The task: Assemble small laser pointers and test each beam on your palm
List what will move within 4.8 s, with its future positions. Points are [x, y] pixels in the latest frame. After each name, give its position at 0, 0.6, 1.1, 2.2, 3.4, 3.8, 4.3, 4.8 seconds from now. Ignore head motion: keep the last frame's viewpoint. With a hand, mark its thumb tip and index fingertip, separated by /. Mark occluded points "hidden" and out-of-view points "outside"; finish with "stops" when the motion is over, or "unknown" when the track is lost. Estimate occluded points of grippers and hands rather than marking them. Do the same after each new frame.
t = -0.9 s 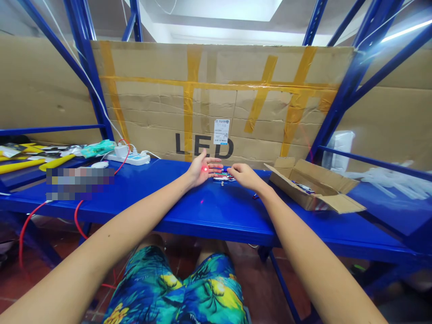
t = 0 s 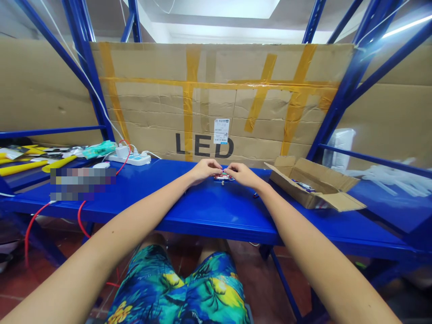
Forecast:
red laser pointer: hidden [186, 189] [186, 189] [186, 189] [244, 170] [236, 165] stops
left hand: [224, 171]/[221, 170] [221, 165]/[222, 162] [217, 170]/[221, 169] [200, 172]/[198, 169] [217, 183]/[217, 183] [217, 176]/[216, 179] [219, 175]/[218, 179] [224, 182]/[225, 187]
right hand: [226, 170]/[228, 174] [235, 165]/[234, 163] [235, 172]/[230, 172] [235, 165]/[233, 171] [243, 174]/[243, 174] [234, 168]/[233, 168] [234, 169]/[235, 171] [237, 170]/[235, 172]

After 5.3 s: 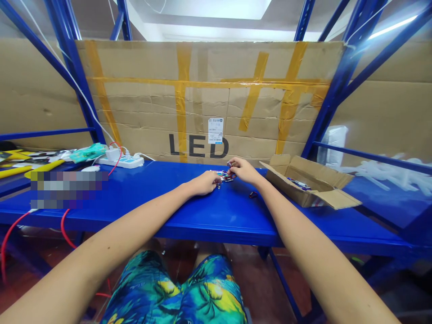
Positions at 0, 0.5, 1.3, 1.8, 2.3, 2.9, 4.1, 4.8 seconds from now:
red laser pointer: [231, 166] [225, 172] [224, 171] [224, 172] [224, 175] [225, 175] [223, 176] [221, 174]
left hand: [215, 184]/[220, 188] [216, 179]/[217, 179] [219, 178]/[222, 180] [216, 186]/[218, 188] [220, 175]/[223, 176] [218, 188]/[220, 189] [207, 186]/[209, 186] [218, 173]/[218, 174]
right hand: [231, 170]/[228, 165] [225, 177]/[223, 176] [228, 177]/[224, 174] [227, 177]/[223, 175] [224, 182]/[222, 180] [228, 181]/[224, 179] [225, 183]/[222, 182] [222, 182]/[220, 183]

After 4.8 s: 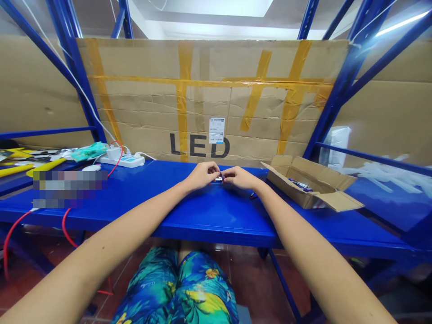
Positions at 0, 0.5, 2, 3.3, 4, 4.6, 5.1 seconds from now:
red laser pointer: [222, 175] [222, 175] [222, 172] [226, 178] [225, 175] [207, 167] [218, 174]
small laser pointer end cap: [252, 196] [252, 196] [252, 196] [252, 196] [252, 196] [250, 193] [225, 175]
left hand: [219, 174]/[219, 174] [219, 175]/[220, 176] [220, 172]/[219, 175] [222, 176]/[225, 178] [221, 174]/[221, 177] [207, 156]/[206, 158] [226, 176]/[225, 177]
right hand: [223, 182]/[221, 183] [225, 180]/[221, 182] [222, 173]/[223, 176] [222, 173]/[226, 181] [221, 176]/[225, 177] [248, 194]/[259, 195] [221, 182]/[225, 184]

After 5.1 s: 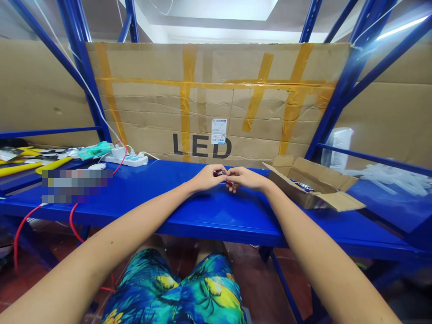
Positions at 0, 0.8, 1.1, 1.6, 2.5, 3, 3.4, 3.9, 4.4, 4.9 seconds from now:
left hand: [228, 176]/[227, 176] [224, 172]/[222, 174] [221, 174]/[223, 171] [222, 175]/[223, 176] [225, 163]/[223, 164] [204, 147]/[219, 162] stops
right hand: [223, 181]/[227, 183] [227, 174]/[229, 175] [230, 173]/[230, 176] [228, 173]/[226, 177] [229, 174]/[230, 179] [228, 171]/[229, 177] [227, 172]/[229, 178] [229, 170]/[230, 176] stops

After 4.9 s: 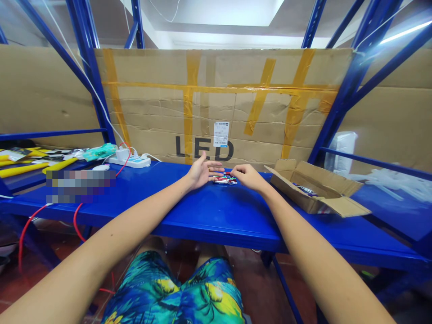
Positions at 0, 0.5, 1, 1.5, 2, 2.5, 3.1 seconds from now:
left hand: [206, 150]/[222, 165] [204, 150]/[222, 163] [206, 150]/[222, 164] [209, 151]/[223, 166] [223, 171]/[221, 171] [219, 169]/[218, 168] [218, 168]/[219, 169]
right hand: [231, 172]/[233, 179] [232, 172]/[239, 179] [231, 172]/[237, 179] [230, 171]/[235, 178] [233, 177]/[231, 169] [234, 172]/[235, 173] [234, 171]/[232, 173]

